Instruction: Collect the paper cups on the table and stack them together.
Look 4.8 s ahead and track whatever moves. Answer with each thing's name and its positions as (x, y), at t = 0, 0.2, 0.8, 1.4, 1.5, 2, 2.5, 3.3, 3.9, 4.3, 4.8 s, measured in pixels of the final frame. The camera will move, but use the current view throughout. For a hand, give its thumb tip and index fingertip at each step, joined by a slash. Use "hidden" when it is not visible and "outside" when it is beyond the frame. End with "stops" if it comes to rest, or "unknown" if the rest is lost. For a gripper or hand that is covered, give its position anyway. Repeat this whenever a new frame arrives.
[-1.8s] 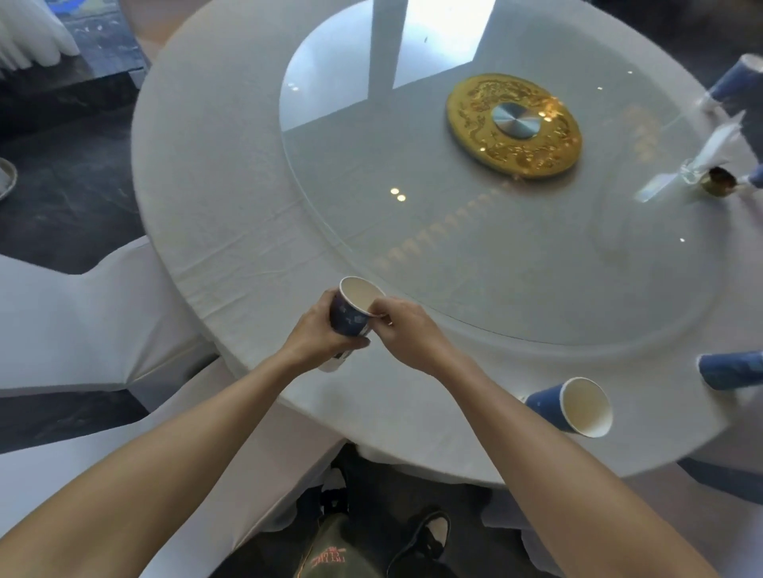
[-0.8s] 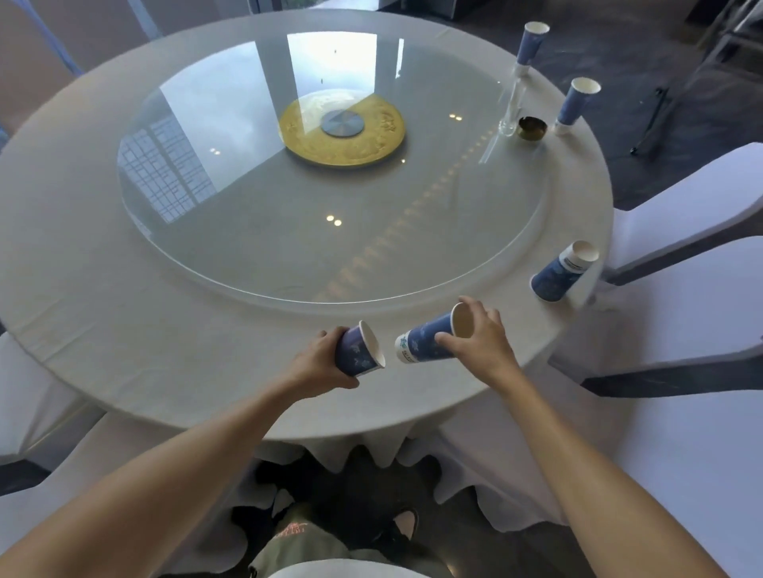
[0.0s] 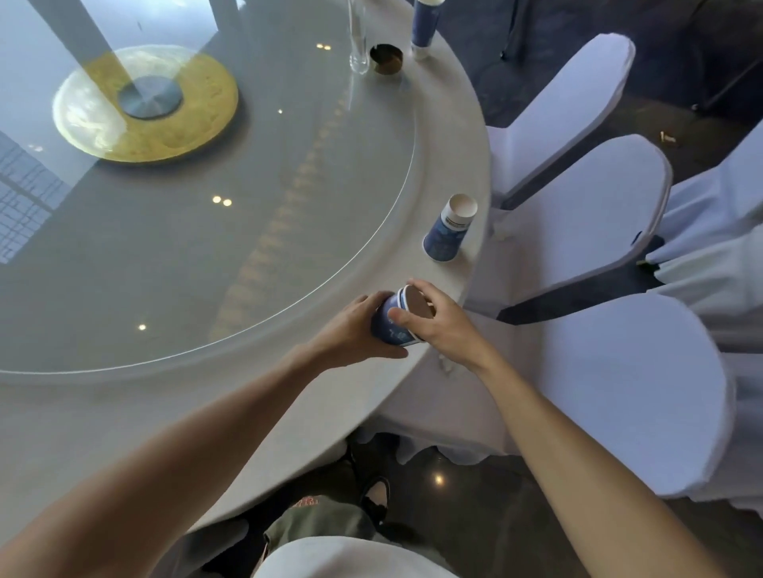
blue paper cup: (389, 322) (395, 298) (416, 277) (419, 302) (421, 307) (446, 307) (476, 310) (466, 357) (437, 382) (468, 380) (580, 363)
blue paper cup: (409, 311) (413, 288) (427, 268) (431, 292) (431, 297) (457, 297) (485, 301) (472, 350) (441, 377) (473, 376) (591, 359)
blue paper cup: (449, 230) (449, 230) (449, 230) (449, 230) (449, 240) (478, 239) (496, 268) (467, 350) (441, 380) (470, 380) (569, 352)
crumpled white tissue: (447, 364) (447, 364) (447, 364) (447, 364) (447, 364) (447, 364) (447, 364) (447, 364) (447, 364) (487, 379) (572, 339)
left hand: (403, 353)/(398, 300) (416, 328)/(407, 287) (439, 301)/(421, 266) (442, 320)/(408, 289) (442, 324)/(409, 294) (470, 324)/(437, 294) (501, 331)/(474, 294) (485, 377)/(459, 346) (453, 398)/(430, 372) (482, 404)/(459, 371) (601, 392)/(568, 345)
right hand: (392, 306)/(406, 279) (399, 281)/(413, 264) (423, 263)/(437, 247) (460, 243)/(435, 209) (468, 240)/(450, 216) (493, 249)/(500, 250) (494, 303)/(489, 289) (480, 327)/(477, 318) (455, 387)/(438, 358) (494, 377)/(490, 370) (595, 338)/(593, 337)

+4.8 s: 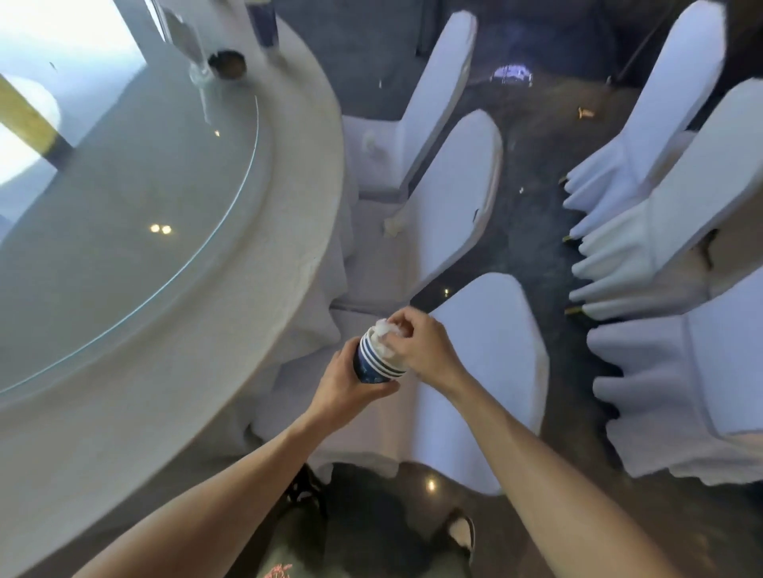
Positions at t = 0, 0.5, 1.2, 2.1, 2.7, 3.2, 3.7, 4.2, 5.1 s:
blue paper cup: (372, 362) (467, 346) (481, 232) (402, 198) (380, 223) (389, 201) (383, 137) (382, 116) (384, 105)
blue paper cup: (378, 356) (472, 340) (482, 227) (400, 194) (378, 220) (388, 198) (382, 133) (380, 113) (382, 103)
blue paper cup: (384, 349) (495, 333) (496, 210) (403, 179) (375, 209) (385, 186) (383, 117) (378, 99) (380, 91)
crumpled white tissue: (392, 225) (392, 225) (392, 225) (392, 225) (392, 225) (396, 205) hidden hidden hidden
crumpled white tissue: (371, 143) (371, 143) (371, 143) (371, 143) (371, 143) (371, 143) (371, 143) (371, 143) (395, 124)
left hand: (402, 391)/(379, 343) (512, 370)/(461, 321) (516, 234)/(472, 217) (428, 182)/(386, 204) (395, 206)/(367, 231) (406, 184)/(377, 208) (405, 119)/(370, 141) (399, 102)/(370, 121) (399, 93)/(372, 112)
right hand: (384, 333)/(389, 332) (504, 349)/(484, 351) (514, 218)/(502, 229) (422, 170)/(393, 161) (398, 226)/(373, 228) (396, 200)/(392, 204) (382, 134)/(375, 145) (371, 107)/(354, 106) (394, 121)/(393, 127)

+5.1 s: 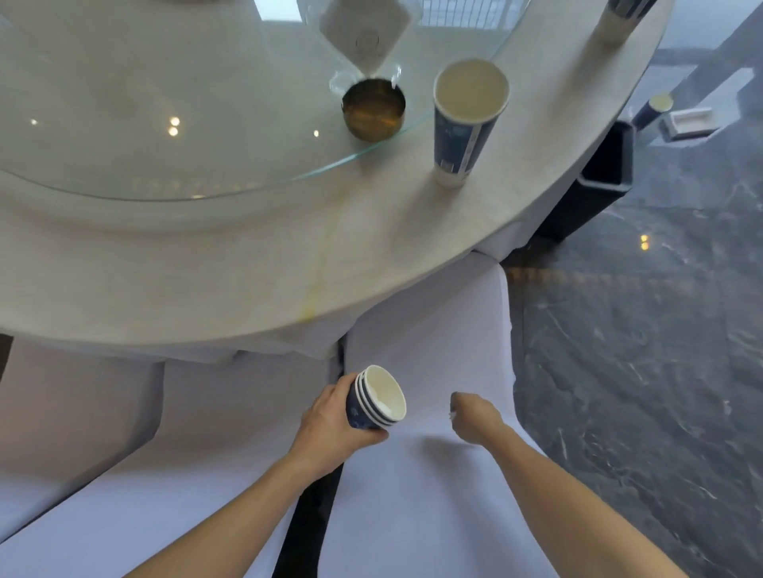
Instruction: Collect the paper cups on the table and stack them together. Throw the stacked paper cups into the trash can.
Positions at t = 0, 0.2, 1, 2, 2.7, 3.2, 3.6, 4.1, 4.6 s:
blue paper cup: (368, 403) (377, 388) (366, 353) (294, 352) (569, 349) outside outside outside outside
blue paper cup: (376, 398) (385, 382) (374, 348) (300, 345) (585, 322) outside outside outside outside
blue paper cup: (384, 393) (394, 376) (384, 341) (306, 334) (606, 286) outside outside outside outside
blue paper cup: (464, 124) (464, 124) (464, 124) (466, 168) (558, 436) outside outside outside outside
crumpled white tissue: hidden hidden hidden (305, 344) (605, 296) outside outside outside hidden
crumpled white tissue: hidden hidden hidden (302, 345) (610, 301) hidden outside outside hidden
crumpled white tissue: (454, 416) (456, 393) hidden (304, 341) (602, 287) outside outside outside outside
left hand: (388, 438)/(367, 377) (401, 426)/(376, 358) (394, 394)/(371, 316) (322, 395)/(295, 316) (653, 408)/(589, 263) unknown
right hand: (459, 413)/(457, 413) (460, 384)/(454, 390) (385, 355)/(400, 366) (455, 193)/(446, 126) (560, 492)/(647, 388) outside outside outside outside

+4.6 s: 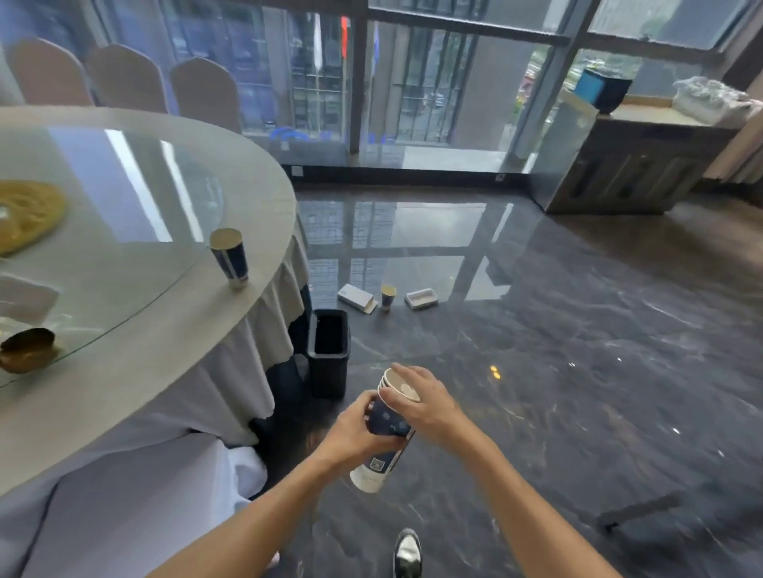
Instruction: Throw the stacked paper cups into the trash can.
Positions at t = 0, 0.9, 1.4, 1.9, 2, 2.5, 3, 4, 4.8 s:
blue paper cup: (389, 415) (260, 301) (184, 256) (194, 214) (205, 203) (275, 204) (340, 220) (375, 271) (329, 319)
blue paper cup: (392, 403) (260, 296) (179, 247) (187, 203) (197, 192) (270, 193) (339, 218) (375, 271) (329, 319)
blue paper cup: (398, 389) (260, 287) (174, 236) (181, 192) (191, 179) (267, 182) (339, 213) (375, 270) (329, 319)
blue paper cup: (381, 439) (262, 313) (188, 262) (199, 218) (210, 207) (277, 209) (340, 222) (374, 272) (329, 319)
blue paper cup: (230, 257) (230, 257) (229, 252) (247, 246) (262, 246) (299, 252) (341, 238) (373, 277) (328, 320)
crumpled white tissue: (405, 390) (262, 280) (173, 228) (181, 181) (191, 168) (266, 172) (339, 205) (375, 268) (330, 320)
left hand: (405, 445)/(390, 404) (280, 296)/(244, 287) (195, 240)/(165, 240) (201, 193)/(175, 193) (208, 182)/(184, 181) (280, 187)/(262, 182) (340, 211)/(322, 202) (376, 281)/(369, 269) (330, 321)/(325, 325)
right hand: (383, 385)/(390, 361) (260, 274)/(257, 265) (217, 251)/(233, 217) (238, 240)/(249, 217) (248, 239)/(262, 216) (283, 238)/(296, 222) (334, 221)/(342, 206) (385, 272)/(381, 269) (335, 319)/(333, 319)

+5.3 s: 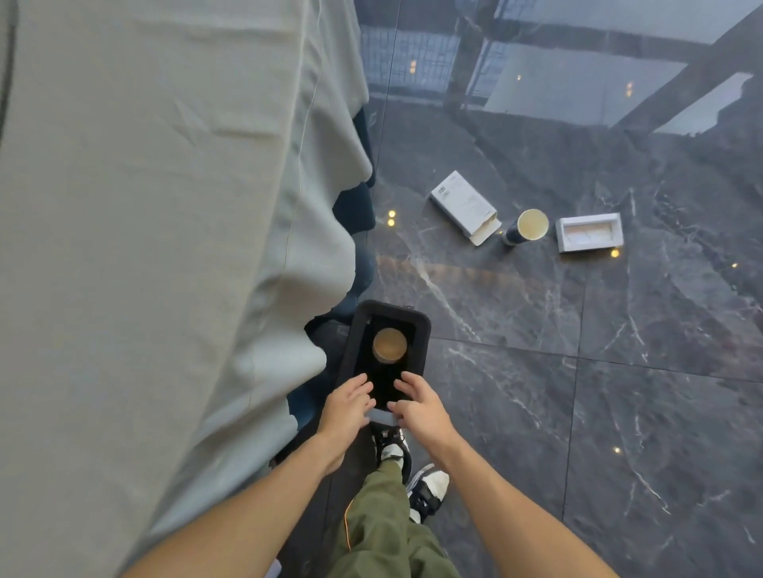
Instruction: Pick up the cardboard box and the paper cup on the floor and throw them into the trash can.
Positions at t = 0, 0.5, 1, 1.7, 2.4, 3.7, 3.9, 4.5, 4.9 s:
white cardboard box sleeve: (465, 207) (465, 207) (465, 207) (465, 207) (465, 207) (475, 192) (496, 174) (495, 169) (491, 171)
white cardboard box tray: (589, 232) (589, 232) (589, 232) (589, 232) (589, 232) (582, 182) (562, 154) (513, 177) (512, 174)
left hand: (364, 397)/(364, 377) (527, 351)/(485, 304) outside outside/(739, 114) (601, 192)/(576, 147) (491, 185)/(472, 176) (507, 158)/(489, 154) (514, 152)/(508, 163) (511, 149)/(501, 160)
right hand: (400, 406)/(406, 372) (597, 369)/(591, 316) outside outside (679, 203)/(676, 160) (599, 166)/(603, 166) (586, 143)/(583, 146) (533, 156)/(529, 171) (541, 210)/(553, 196)

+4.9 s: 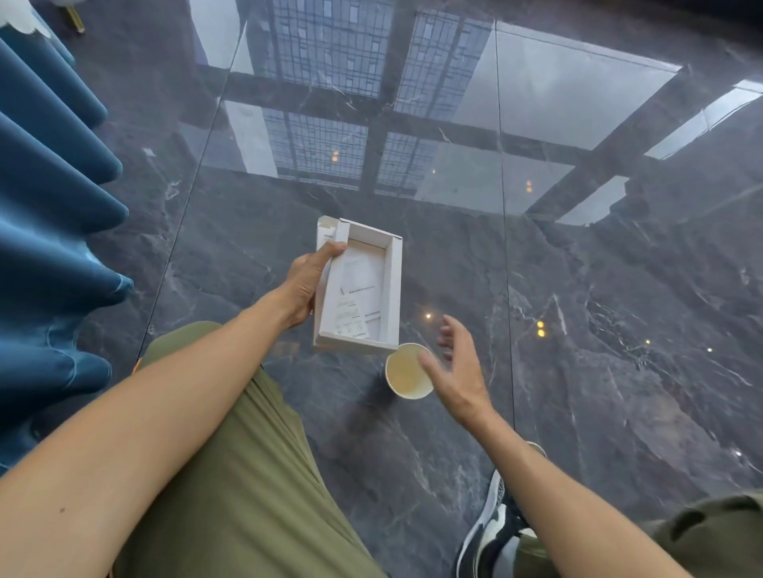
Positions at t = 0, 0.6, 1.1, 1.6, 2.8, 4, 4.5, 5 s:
blue paper cup: (409, 372) (434, 343) (547, 315) hidden hidden hidden hidden hidden
white cardboard box sleeve: (327, 280) (351, 287) (390, 319) hidden hidden hidden hidden hidden
white cardboard box tray: (361, 287) (383, 310) (459, 346) hidden hidden hidden hidden hidden
left hand: (348, 246)/(349, 260) (378, 267)/(360, 269) (435, 279)/(403, 300) unknown
right hand: (415, 355)/(439, 322) (412, 357)/(448, 338) (517, 309)/(556, 319) unknown

